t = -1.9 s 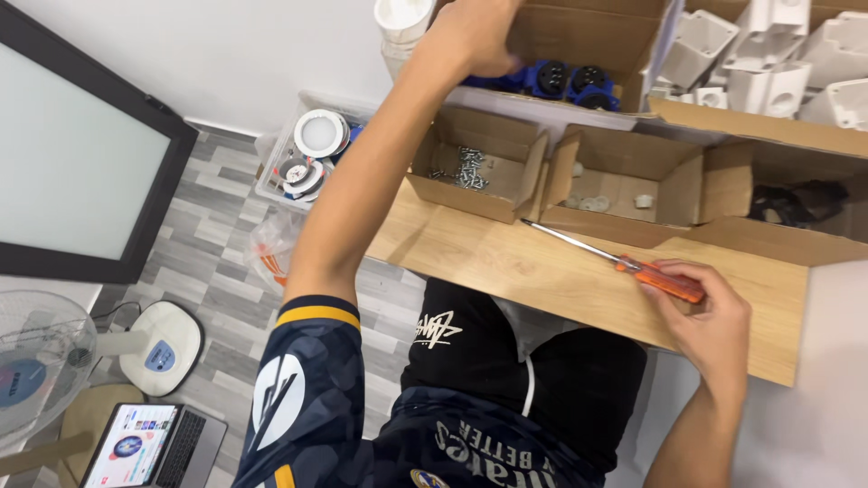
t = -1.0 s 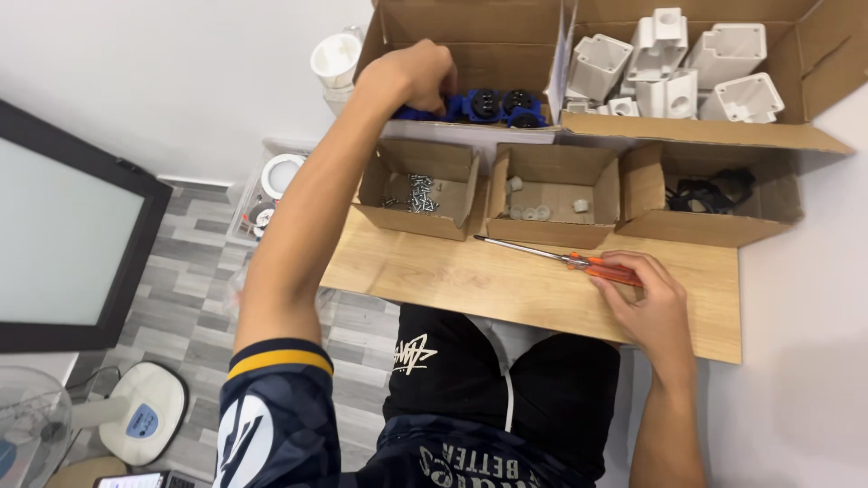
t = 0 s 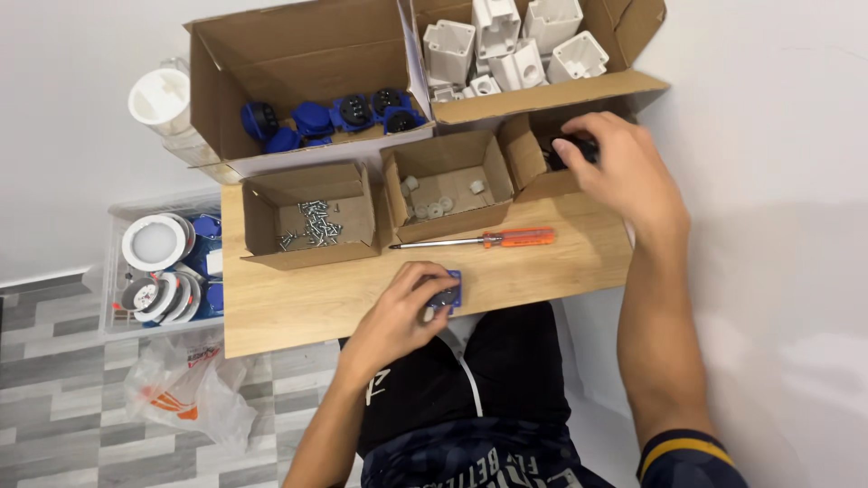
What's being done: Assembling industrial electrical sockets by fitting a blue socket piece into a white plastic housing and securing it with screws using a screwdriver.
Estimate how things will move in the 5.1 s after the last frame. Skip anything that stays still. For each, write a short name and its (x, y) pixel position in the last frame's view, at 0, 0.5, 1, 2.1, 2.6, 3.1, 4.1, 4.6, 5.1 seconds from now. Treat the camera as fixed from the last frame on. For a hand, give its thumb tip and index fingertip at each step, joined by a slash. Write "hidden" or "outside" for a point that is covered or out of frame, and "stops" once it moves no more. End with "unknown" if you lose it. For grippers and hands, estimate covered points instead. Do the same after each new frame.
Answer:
blue socket piece: (445, 290) (449, 282) (451, 281) (451, 279) (454, 274) stops
black rubber gasket: hidden hidden (571, 152) (493, 276) (461, 280) stops
left hand: (448, 316)/(458, 291) (459, 302)/(453, 284) (452, 305)/(453, 278) (471, 307)/(442, 257) (457, 313)/(445, 251) (463, 307)/(438, 247) (460, 307)/(442, 250) (460, 302)/(449, 257) (453, 287)/(449, 281)
right hand: (566, 151)/(568, 140) (576, 164)/(590, 147) (573, 152)/(578, 142) (513, 287)/(524, 273) (477, 272)/(477, 263) (469, 262)/(470, 255) (470, 261)/(470, 255) (473, 264)/(476, 258) (470, 269)/(474, 268)

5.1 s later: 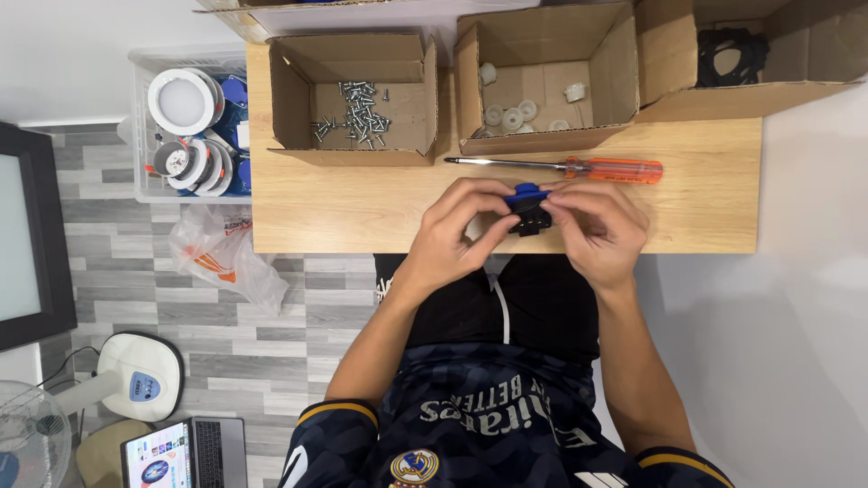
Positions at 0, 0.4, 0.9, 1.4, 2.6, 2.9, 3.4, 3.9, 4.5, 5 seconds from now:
blue socket piece: (528, 209) (522, 210) (520, 213) (516, 219) (512, 216) stops
black rubber gasket: (529, 213) (522, 213) (520, 216) (516, 219) (512, 216) stops
left hand: (519, 225)/(515, 216) (510, 216)/(507, 217) (508, 216)/(500, 220) (501, 205)/(500, 202) (507, 246)/(511, 245) (506, 249)/(504, 248) (509, 250)/(503, 222) (510, 249)/(501, 213) (505, 254)/(502, 210) (507, 263)/(503, 206)
right hand: (542, 204)/(549, 204) (539, 207)/(546, 210) (544, 212)/(558, 207) (545, 217)/(536, 218) (539, 232)/(535, 232) (539, 243)/(531, 241) (533, 244)/(529, 244) (530, 245)/(532, 247) (532, 220)/(522, 205) (568, 183)/(570, 186)

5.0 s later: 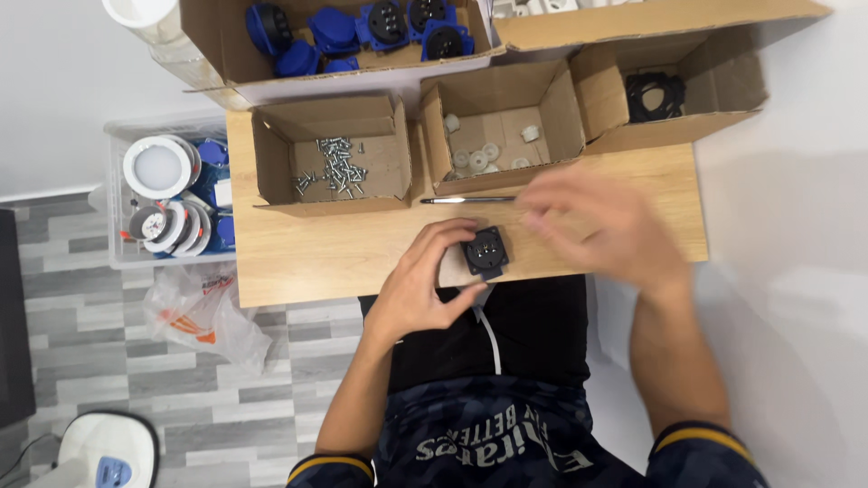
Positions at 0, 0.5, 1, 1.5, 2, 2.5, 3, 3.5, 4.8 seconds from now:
blue socket piece: (486, 252) (483, 254) (461, 255) (431, 259) (424, 261) (444, 239) (480, 243) stops
black rubber gasket: (486, 253) (483, 256) (461, 257) (429, 264) (424, 265) (447, 241) hidden hidden hidden
white plastic housing: hidden hidden hidden (520, 257) (484, 247) stops
left hand: (490, 294)/(480, 242) (497, 293)/(477, 241) (481, 292)/(457, 244) (452, 302)/(410, 238) (452, 315)/(401, 232) (448, 284)/(426, 208) (487, 274)/(491, 222) (483, 274)/(492, 224) (495, 280)/(486, 249)

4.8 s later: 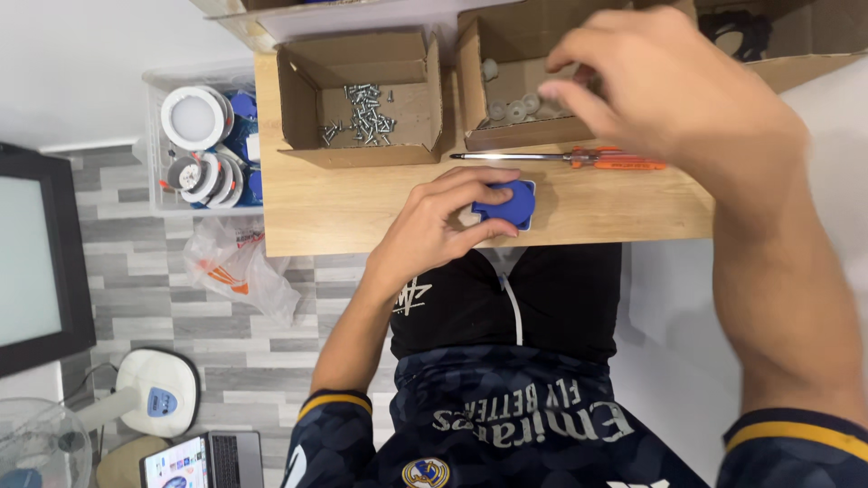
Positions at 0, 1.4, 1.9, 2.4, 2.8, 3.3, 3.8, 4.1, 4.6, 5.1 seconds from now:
blue socket piece: (506, 203) (496, 202) (505, 202) (499, 206) (502, 209) (497, 208) (495, 208) (491, 210) (482, 216) (473, 209)
small white threaded plug: hidden (605, 197) (588, 218) (591, 216) (570, 220) (534, 227) (531, 222) (530, 226) (526, 220) (522, 212)
left hand: (519, 241)/(512, 208) (474, 240)/(496, 209) (499, 236)/(517, 208) (498, 241)/(510, 204) (534, 255)/(508, 204) (524, 245)/(505, 199) (522, 245)/(497, 199) (520, 248)/(491, 201) (514, 245)/(477, 213) (511, 237)/(465, 201)
right hand: (549, 98)/(563, 84) (608, 221)/(621, 189) (592, 239)/(603, 206) (591, 235)/(601, 210) (568, 236)/(577, 219) (537, 240)/(538, 225) (540, 232)/(530, 229) (534, 233)/(533, 226) (527, 224)/(533, 222) (523, 233)/(529, 206)

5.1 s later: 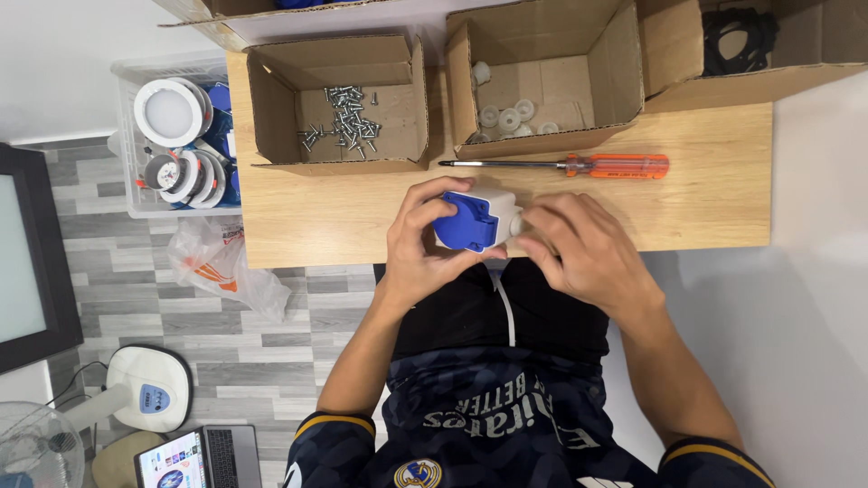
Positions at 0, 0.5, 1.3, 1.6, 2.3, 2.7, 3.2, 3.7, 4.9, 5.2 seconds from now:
orange-handled screwdriver: (555, 165) (555, 165) (555, 165) (555, 165) (554, 163) (626, 188) (550, 132) (422, 104) (641, 217) (641, 224)
blue socket piece: (465, 222) (469, 225) (464, 228) (458, 238) (483, 226) (480, 234) (487, 224) stops
white plastic housing: (491, 216) (493, 220) (485, 205) (479, 210) (487, 220) (474, 233) (484, 226) (481, 222) (480, 231) (480, 231)
small silver screw: hidden hidden (373, 97) (373, 97) (373, 97) (373, 97) (373, 97) (370, 97) (443, 176) (443, 180)
left hand: (505, 251)/(457, 216) (507, 258)/(465, 219) (498, 241)/(466, 229) (493, 244)/(467, 244) (516, 256)/(483, 222) (513, 270)/(482, 230) (517, 259)/(490, 216) (514, 251)/(489, 208) (451, 219)/(433, 182) (444, 212)/(441, 197)
right hand: (519, 245)/(524, 216) (510, 244)/(528, 237) (512, 236)/(523, 220) (516, 231)/(518, 235) (620, 187)/(630, 162) (701, 199)/(719, 176) (647, 181)/(655, 138) (457, 130)/(463, 104) (785, 274)/(793, 231) (790, 279)/(796, 238)

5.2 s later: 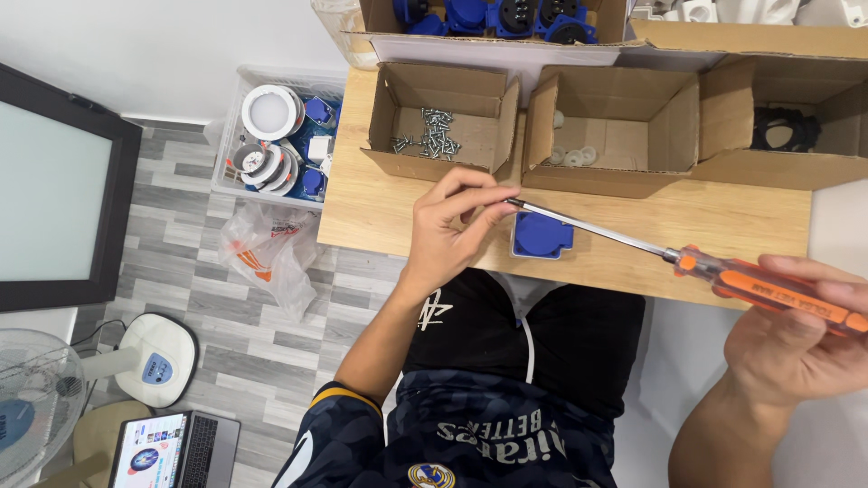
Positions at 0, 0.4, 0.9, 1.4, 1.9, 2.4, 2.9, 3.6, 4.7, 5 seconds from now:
orange-handled screwdriver: (685, 260) (682, 268) (663, 266) (657, 270) (746, 252) (693, 179) (645, 159) (641, 148) (627, 148) (633, 161)
small silver screw: (505, 201) (489, 208) (490, 208) (495, 220) (541, 233) (562, 218) stops
left hand: (514, 212)/(517, 197) (484, 216)/(489, 205) (487, 215)/(491, 207) (492, 228)/(491, 215) (542, 267)/(535, 221) (569, 282)/(571, 218) stops
right hand: (822, 322)/(830, 291) (828, 335)/(835, 299) (782, 331)/(806, 302) (749, 316)/(761, 325) outside (787, 167)/(850, 94) (672, 171)/(730, 79) (569, 135)/(669, 60) (547, 120)/(693, 113) (634, 195)/(631, 98)

